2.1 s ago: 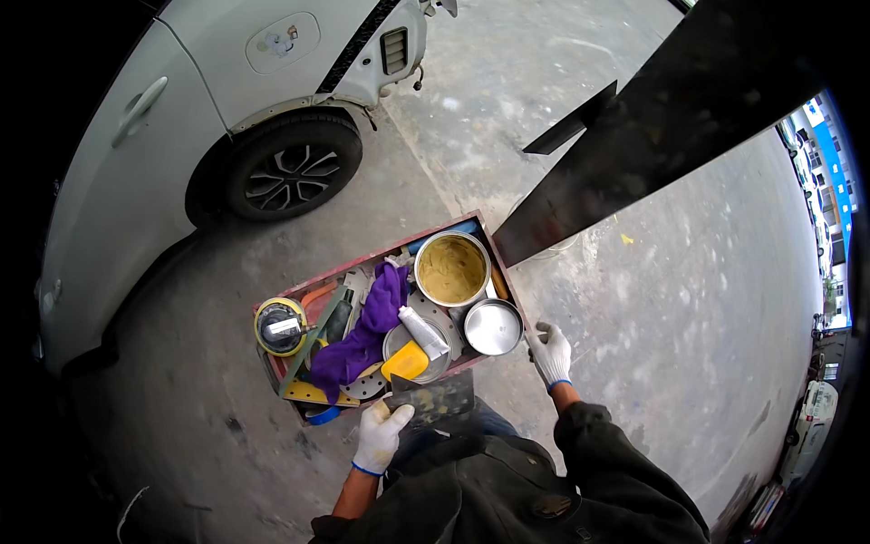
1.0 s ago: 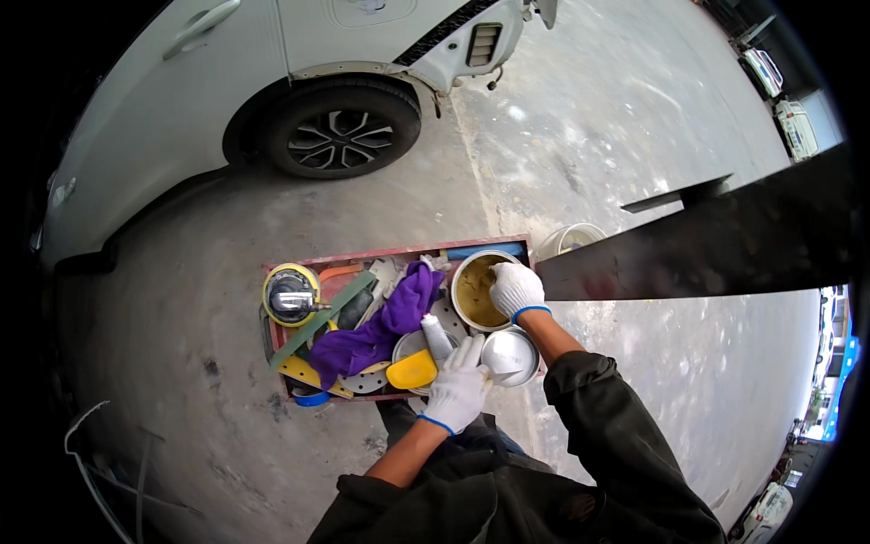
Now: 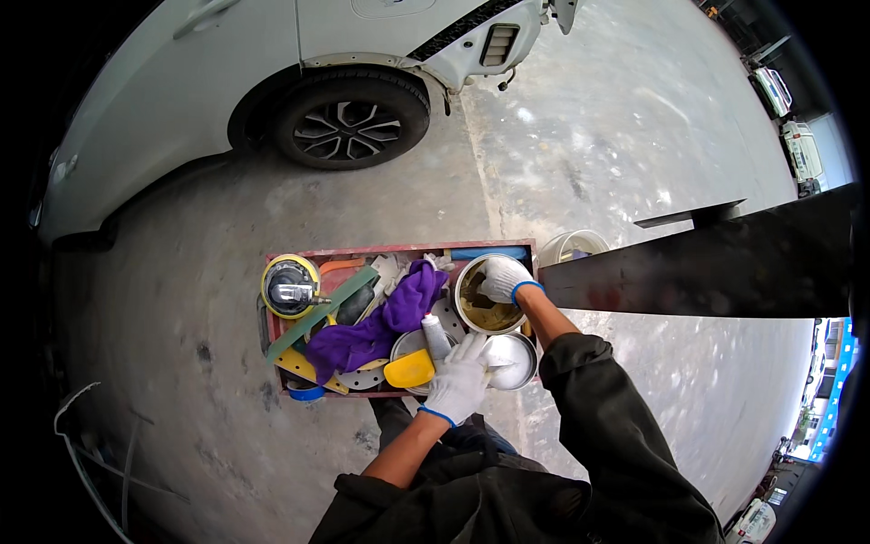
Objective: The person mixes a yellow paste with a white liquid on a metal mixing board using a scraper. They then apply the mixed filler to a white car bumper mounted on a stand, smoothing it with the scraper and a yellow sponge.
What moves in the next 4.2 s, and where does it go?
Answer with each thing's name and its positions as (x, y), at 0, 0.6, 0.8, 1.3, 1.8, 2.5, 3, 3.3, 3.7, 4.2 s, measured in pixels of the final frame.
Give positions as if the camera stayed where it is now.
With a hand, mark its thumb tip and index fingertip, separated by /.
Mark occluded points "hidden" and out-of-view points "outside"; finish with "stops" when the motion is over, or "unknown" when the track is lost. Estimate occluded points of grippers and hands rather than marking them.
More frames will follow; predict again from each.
metal mixing board: hidden (471, 372) (457, 393) (385, 424) (330, 505) (324, 458) (315, 456) (329, 451) (325, 455) (303, 421)
flat metal scraper: (478, 288) (528, 327) (483, 377) (459, 387) (407, 448) (405, 418) (284, 425) (295, 425) (292, 426) (261, 426)
white hardener tube: (436, 337) (436, 337) (436, 337) (436, 337) (436, 337) (436, 337) (436, 337) (436, 337) (437, 341) (430, 374)
left hand: (489, 375)/(481, 366) (430, 352)/(439, 348) (426, 354)/(441, 350) (323, 396)/(336, 390) (267, 467)/(287, 463) (279, 436)/(291, 429) (281, 446)/(286, 441) (292, 448)/(299, 439) (290, 449)/(298, 436) (263, 431)/(268, 420)
right hand: (483, 287)/(482, 280) (552, 333)/(540, 312) (530, 406)/(514, 397) (517, 414)/(501, 397) (420, 457)/(407, 419) (422, 428)/(414, 416) (431, 390)/(437, 377) (434, 386)/(437, 372) (436, 349)/(450, 326) (429, 370)/(430, 348)

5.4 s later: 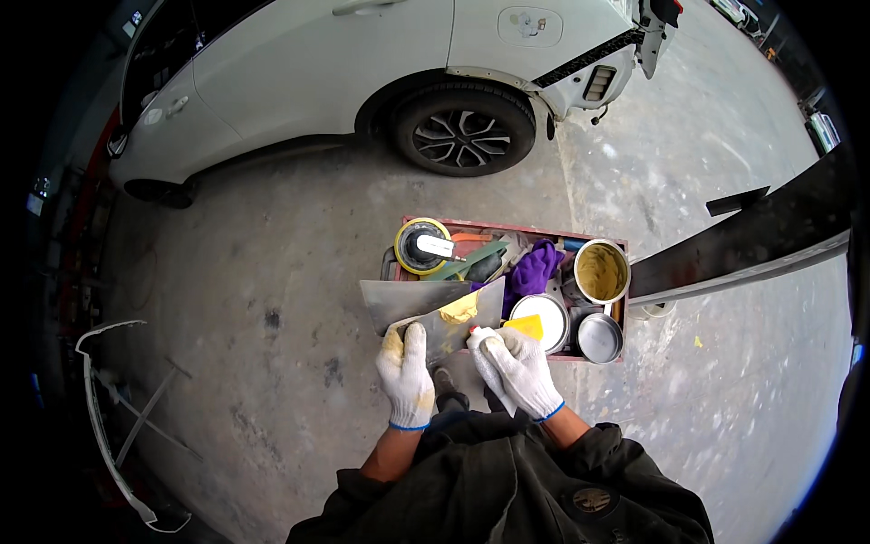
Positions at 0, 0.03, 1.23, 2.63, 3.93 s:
metal mixing board: (455, 321) (457, 321) (464, 327) (466, 318) (477, 315)
flat metal scraper: (405, 299) (406, 299) (416, 304) (413, 298) (423, 299)
left hand: (414, 327)/(422, 323) (416, 328)/(423, 324) (425, 334)/(433, 329) (425, 327)/(432, 321) (440, 332)/(445, 320)

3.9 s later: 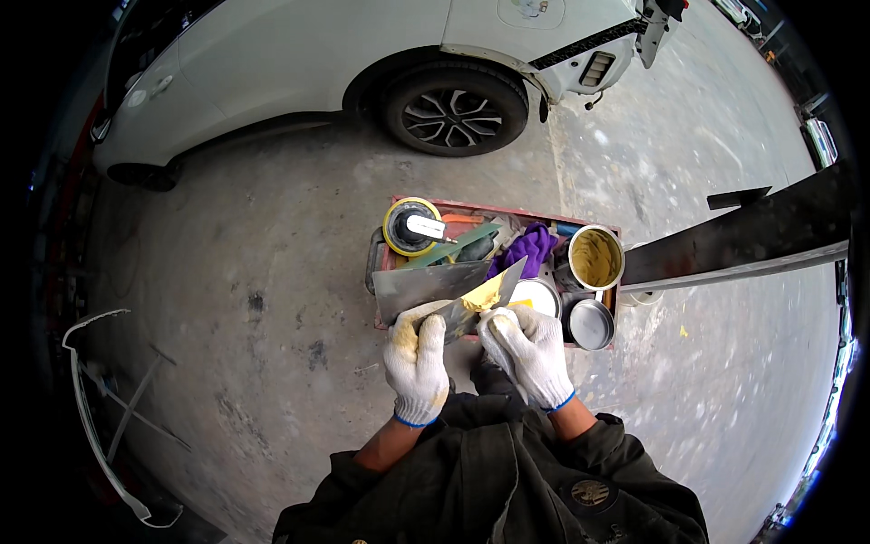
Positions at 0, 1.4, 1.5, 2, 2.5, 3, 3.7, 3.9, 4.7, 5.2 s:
metal mixing board: (476, 302) (477, 304) (465, 301) (481, 307) (440, 320) (443, 320) (455, 301) (444, 291) (374, 361) (330, 420)
flat metal scraper: (419, 284) (425, 277) (414, 276) (428, 283) (391, 303) (397, 301) (406, 283) (389, 299) (322, 362) (315, 370)
white hardener tube: (498, 345) (522, 352) (544, 350) (533, 361) (541, 299) (543, 306) (543, 306) (543, 306) (543, 306) hidden
round metal can lid: (590, 324) (590, 324) (590, 324) (590, 324) (590, 324) (585, 325) (596, 259) (594, 251) (594, 245) (590, 261)
left hand: (436, 320)/(441, 307) (437, 307)/(445, 305) (424, 299)/(435, 299) (440, 313)/(444, 310) (401, 325)/(405, 315) (403, 324)/(408, 316) (418, 324)/(410, 304) (421, 317)/(410, 289) (338, 382)/(342, 370) (313, 445)/(309, 436)
right hand: (495, 321)/(484, 323) (523, 323)/(510, 331) (546, 314)/(534, 326) (534, 336)/(519, 335) (547, 295)/(553, 279) (598, 341)/(596, 357) (603, 277)/(600, 289) (600, 272)/(596, 280) (573, 270)/(572, 260) (506, 331)/(507, 303)

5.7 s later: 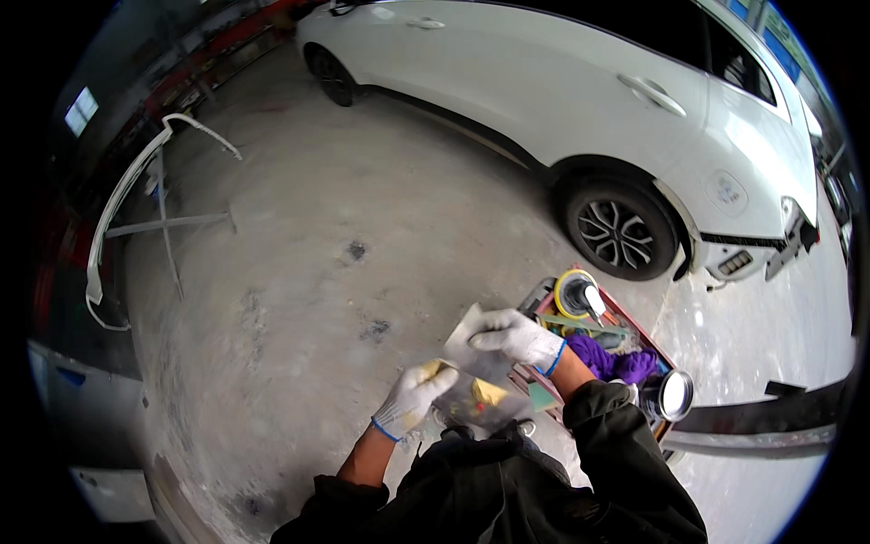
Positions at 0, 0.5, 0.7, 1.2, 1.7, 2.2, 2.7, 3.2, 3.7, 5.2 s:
metal mixing board: (483, 398) (361, 345) (379, 338) (435, 321) (427, 324) (413, 298) (412, 301) (436, 325) (421, 292) (418, 295)
flat metal scraper: (476, 343) (442, 345) (443, 311) (458, 311) (464, 292) (465, 286) (455, 295) (460, 287) (468, 287) (476, 306)
left hand: (445, 367)/(458, 364) (325, 351)/(336, 349) (341, 341)/(354, 341) (427, 336)/(426, 333) (377, 315)/(382, 317) (369, 307)/(384, 310) (363, 317)/(376, 321) (381, 312)/(391, 324) (370, 299)/(383, 300) (373, 296)/(386, 301)
right hand: (478, 342)/(470, 339) (452, 324)/(425, 319) (444, 298)/(442, 295) (459, 292)/(456, 293) (475, 302)/(458, 287) (480, 340)/(441, 329) (468, 346)/(431, 333) (478, 303)/(459, 285) (477, 341)/(441, 328) (476, 354)/(443, 338)

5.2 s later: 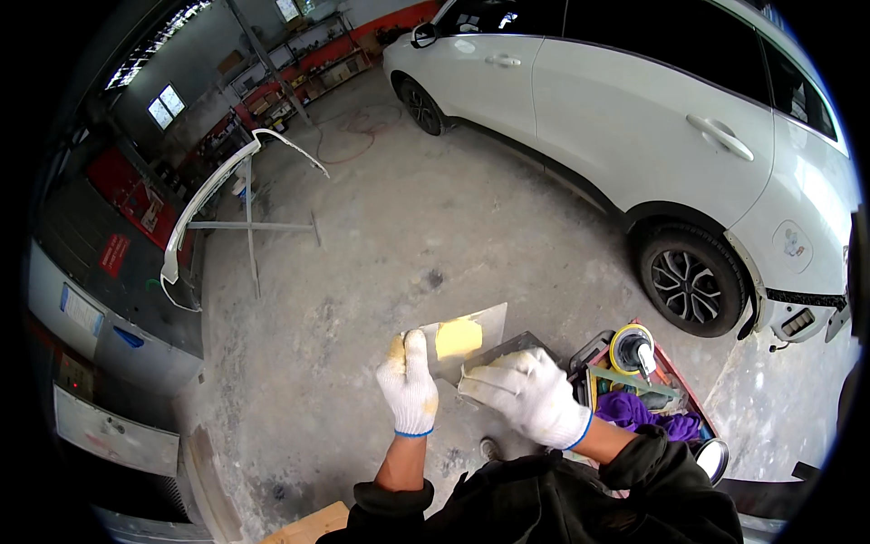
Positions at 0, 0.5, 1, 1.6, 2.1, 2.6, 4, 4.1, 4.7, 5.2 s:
metal mixing board: (458, 337) (461, 336) (468, 358) (447, 348) (477, 333) (440, 353) (457, 378) (452, 380) (444, 352) (469, 381)
flat metal scraper: (506, 355) (503, 349) (491, 313) (530, 313) (509, 327) (474, 335) (475, 355) (478, 357) (495, 372) (484, 348)
left hand: (417, 333)/(430, 338) (415, 341)/(429, 342) (423, 342)/(433, 353) (394, 345)/(404, 353) (467, 376)/(467, 375) (407, 360)/(415, 361) (411, 364)/(419, 372) (407, 362)/(417, 370) (403, 357)/(416, 359) (424, 367)/(432, 372)
right hand: (500, 397)/(469, 379) (493, 398)/(468, 382) (510, 336)/(492, 310) (538, 296)/(531, 292) (522, 308)/(514, 298) (512, 356)/(484, 345) (494, 371)/(475, 350) (500, 367)/(479, 346) (492, 410)/(463, 399) (509, 368)/(491, 348)

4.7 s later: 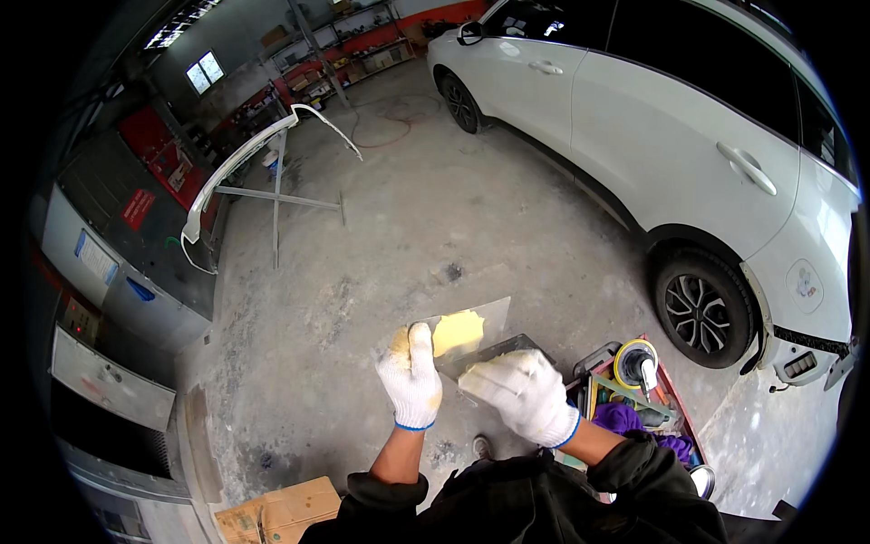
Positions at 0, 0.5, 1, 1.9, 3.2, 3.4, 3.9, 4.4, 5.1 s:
metal mixing board: (461, 330) (480, 362) (469, 334) (462, 333) (477, 328) (494, 355) (481, 325) (482, 318) (465, 336)
flat metal scraper: (506, 355) (500, 327) (504, 355) (517, 318) (520, 344) (511, 324) (530, 338) (520, 331) (557, 289)
left hand: (422, 329)/(433, 333) (440, 342)/(445, 349) (425, 331)/(436, 334) (426, 326)/(433, 332) (435, 325)/(443, 331) (453, 338)/(459, 345) (435, 325)/(444, 331) (432, 330)/(444, 332) (425, 326)/(431, 337)
right hand: (497, 392)/(472, 376) (521, 349)/(506, 328) (499, 393)/(471, 375) (517, 360)/(501, 341) (515, 379)/(494, 360) (529, 341)/(518, 321) (505, 392)/(478, 372) (502, 383)/(482, 362) (563, 310)/(558, 292)

